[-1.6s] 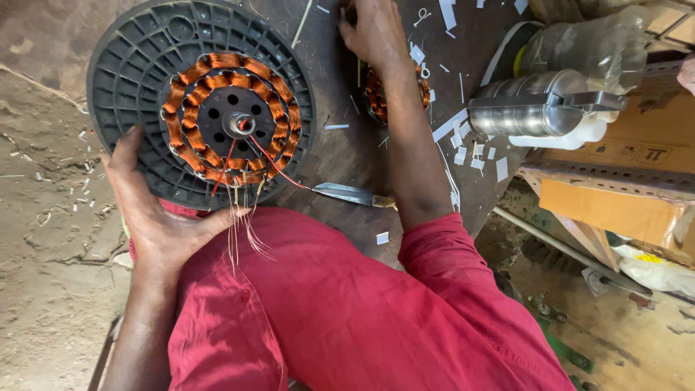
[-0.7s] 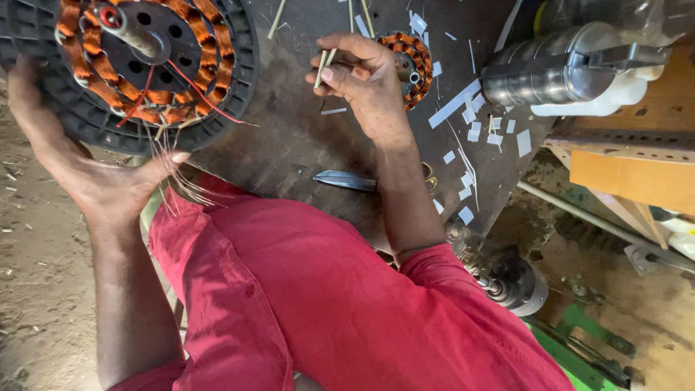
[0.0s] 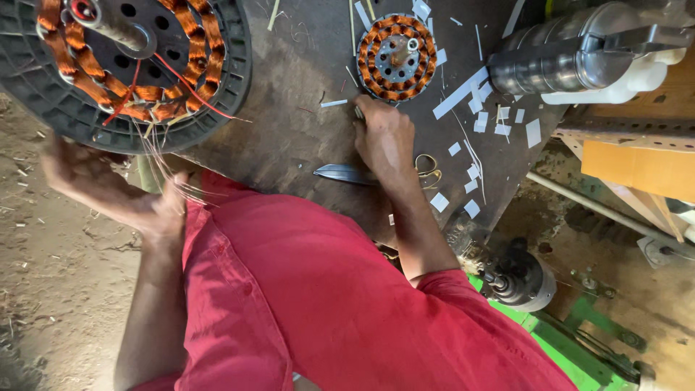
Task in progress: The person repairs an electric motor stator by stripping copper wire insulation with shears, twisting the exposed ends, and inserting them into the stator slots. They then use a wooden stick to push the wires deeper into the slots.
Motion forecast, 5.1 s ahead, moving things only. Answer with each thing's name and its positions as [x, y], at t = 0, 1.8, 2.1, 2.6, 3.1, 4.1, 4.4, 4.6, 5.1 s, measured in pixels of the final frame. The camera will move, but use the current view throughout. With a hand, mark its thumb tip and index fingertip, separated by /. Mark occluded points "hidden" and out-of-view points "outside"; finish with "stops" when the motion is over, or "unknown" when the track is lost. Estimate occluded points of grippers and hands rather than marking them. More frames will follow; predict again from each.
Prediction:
brass-handled shears: [369, 176] [369, 176] [369, 176] [369, 176] [369, 176] [352, 193] [320, 187] stops
long cream insulation sleeve: [275, 13] [300, 84] [309, 88] [313, 89] [309, 97] [311, 99] [325, 107] [331, 111] [326, 113]
short cream sleeve piece: [358, 112] [372, 134] [338, 143] [293, 157] [291, 159] [277, 154] [282, 165] stops
left hand: [190, 169]/[43, 152] [262, 150]/[262, 156] [274, 160]/[283, 157] [292, 148]/[300, 145] [293, 155]/[298, 154] [273, 162]/[277, 162] [279, 172]/[284, 169] stops
right hand: [356, 121]/[354, 101] [468, 50]/[472, 44] [367, 124]/[366, 106] [300, 154]/[297, 147] [335, 160]/[337, 141] [374, 222]/[375, 219] [349, 223]/[339, 199] [337, 226]/[337, 192] [335, 228]/[333, 193]

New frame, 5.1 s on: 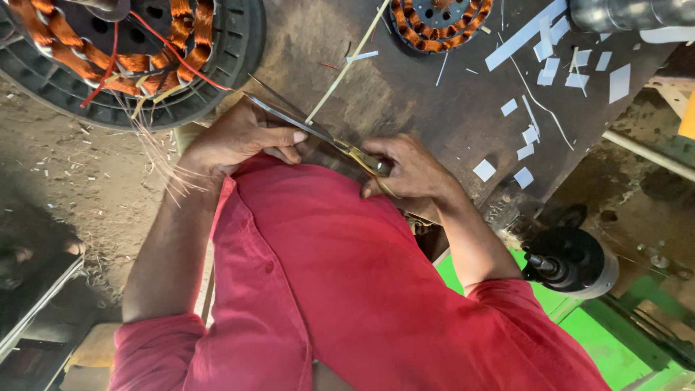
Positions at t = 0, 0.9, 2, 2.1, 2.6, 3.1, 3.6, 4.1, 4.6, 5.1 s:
brass-handled shears: [342, 148] [357, 104] [357, 107] [354, 113] [375, 166] [352, 133] [349, 133] [347, 138] [359, 117] [359, 116]
long cream insulation sleeve: [350, 62] [340, 24] [340, 24] [340, 24] [329, 24] [317, 54] [308, 61] [328, 63] outside outside
short cream sleeve piece: [307, 123] [471, 79] [405, 67] stops
short cream sleeve piece: hidden [361, 92] [297, 73] [297, 78] [296, 101] [295, 122] [293, 123] [300, 128] [313, 116] [347, 157]
short cream sleeve piece: hidden hidden hidden hidden hidden hidden hidden hidden [318, 116] [350, 157]
left hand: [298, 135]/[302, 130] [361, 101]/[359, 89] [290, 85]/[289, 73] [297, 89]/[297, 84] [286, 80]/[279, 74] [299, 116]/[302, 118] [295, 126]/[299, 126] [300, 134]/[303, 129] [307, 130]/[314, 117] [340, 172]/[343, 121]
right hand: [361, 197]/[362, 157] [466, 75]/[464, 60] [409, 139]/[394, 116] [401, 136]/[390, 119] [403, 203]/[413, 189] [369, 174]/[389, 167] [368, 173]/[391, 166] [374, 186]/[394, 164] [376, 161]/[390, 150] [344, 164]/[343, 152]

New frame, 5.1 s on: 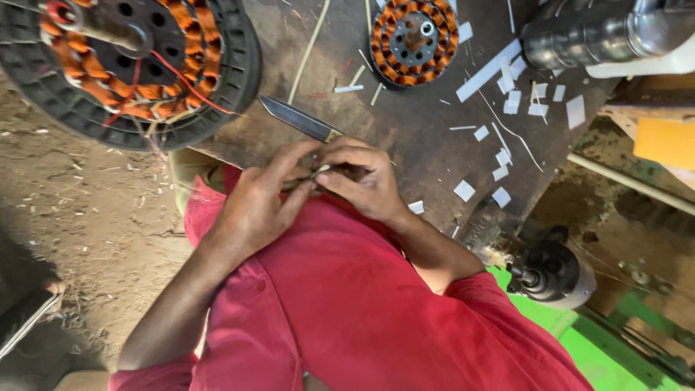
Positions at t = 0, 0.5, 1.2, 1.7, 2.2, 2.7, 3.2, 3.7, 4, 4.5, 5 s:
large copper-wound stator with lead wires: [136, 43] [136, 43] [136, 43] [134, 52] [140, 80] [151, 100] [111, 99] [171, 75] [180, 101] [145, 113] [148, 115]
black plastic spool: [122, 46] [122, 46] [132, 53] [136, 62] [138, 77] [159, 104] [174, 102] [175, 88] [194, 103] stops
brass-handled shears: [329, 135] [329, 135] [329, 135] [329, 135] [329, 135] [329, 135] [358, 128] [424, 120] [452, 116] [360, 176] [360, 176]
short cream sleeve piece: [377, 95] [377, 95] [377, 95] hidden hidden hidden hidden hidden hidden [337, 71] hidden
short cream sleeve piece: [323, 169] [400, 90] [392, 86] [400, 79] stops
short cream sleeve piece: [325, 168] [405, 90] [396, 86] [403, 77] stops
left hand: [316, 184]/[316, 137] [190, 154]/[173, 127] [92, 58]/[109, 14] [35, 89]/[90, 42] [53, 103]/[39, 63] [78, 147]/[63, 95] [75, 103]/[42, 58] [112, 133]/[76, 98] [129, 142]/[90, 112] [109, 132]/[67, 96] [122, 140]/[73, 111]
right hand: [320, 177]/[319, 166] [401, 97]/[409, 90] [391, 87]/[399, 77] [346, 91]/[352, 71] [344, 79]/[347, 64] [336, 86]/[336, 62] [362, 128]/[368, 114] [435, 105]/[445, 94] [476, 67]/[497, 48] [368, 84]/[378, 71] [317, 277]/[358, 250]

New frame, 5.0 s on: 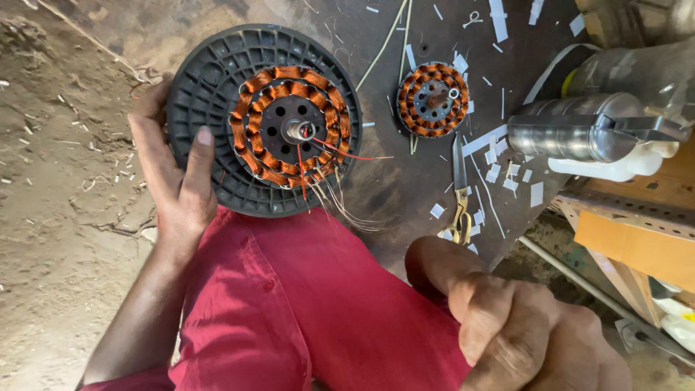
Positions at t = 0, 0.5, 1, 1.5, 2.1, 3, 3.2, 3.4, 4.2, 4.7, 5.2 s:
large copper-wound stator with lead wires: [290, 127] [291, 138] [296, 144] stops
black plastic spool: [264, 121] [265, 130] [254, 132] stops
short cream sleeve piece: hidden hidden hidden hidden hidden [384, 128] [382, 131] [380, 133] [351, 133] hidden hidden
left hand: [204, 132]/[167, 93] [207, 125]/[172, 89] [283, 146]/[318, 100] [344, 152]/[343, 137] [336, 148]/[335, 142] [329, 154]/[329, 149] [329, 155]/[327, 150] [335, 154]/[334, 144] [335, 146]/[323, 129] [298, 150]/[320, 133] [303, 152]/[322, 138]
right hand: [411, 285]/[436, 272] [352, 187]/[342, 176] [334, 186]/[331, 175] [351, 142]/[362, 133] [421, 116]/[422, 102] [389, 128]/[390, 120] [380, 130]/[383, 125] [371, 136]/[375, 130] [362, 135]/[376, 110] [352, 177]/[352, 169] [322, 187]/[319, 180]

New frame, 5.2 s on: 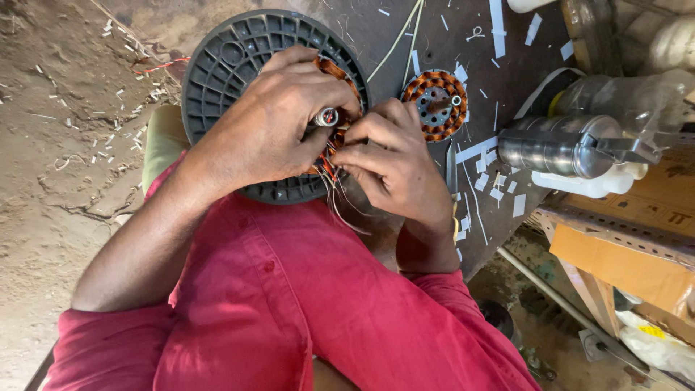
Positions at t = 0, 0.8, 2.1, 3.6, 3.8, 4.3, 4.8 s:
large copper-wound stator with lead wires: [320, 117] [316, 117] [312, 117] [323, 123] [323, 123] [312, 117] [308, 107]
short cream sleeve piece: hidden hidden [404, 109] [363, 127] [362, 126] [338, 130] [338, 130]
left hand: [328, 127]/[349, 115] [357, 131]/[354, 125] [351, 125]/[352, 120] [345, 137]/[344, 117] [330, 126]/[346, 117] [305, 135]/[341, 111] [303, 176]/[313, 156]
right hand: [341, 166]/[340, 158] [385, 139]/[392, 131] [400, 124]/[414, 115] [348, 154]/[364, 123] [369, 138]/[384, 119] [372, 152]/[383, 128] [338, 171]/[341, 164]

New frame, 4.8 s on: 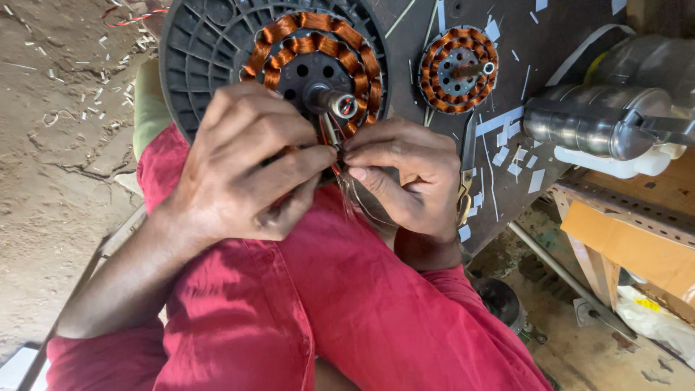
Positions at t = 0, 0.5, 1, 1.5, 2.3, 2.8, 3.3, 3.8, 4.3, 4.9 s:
short cream sleeve piece: [330, 129] [342, 140] [337, 127] [333, 115] [333, 115] hidden hidden hidden hidden hidden
short cream sleeve piece: [426, 117] [426, 117] [426, 117] [426, 117] [432, 130] [425, 120] [376, 141] [369, 131] [364, 135] [364, 135]
short cream sleeve piece: [431, 117] [431, 117] [431, 117] [431, 117] [431, 117] [431, 117] [431, 117] [431, 117] [431, 117] [448, 124]
left hand: [307, 171]/[320, 151] [327, 151]/[325, 136] [344, 147]/[352, 135] [333, 135]/[326, 135] [347, 146]/[351, 128] [349, 153]/[348, 138] [352, 158]/[352, 132] [320, 146]/[341, 127] [315, 165]/[334, 147] [348, 152]/[345, 131]
right hand: [349, 165]/[353, 158] [392, 174]/[390, 153] [383, 164]/[388, 164] [444, 123]/[454, 119] [437, 136]/[457, 114] [435, 123]/[450, 104] [380, 143]/[402, 132] [409, 148]/[424, 151] [449, 133]/[454, 130] [440, 137]/[453, 117]

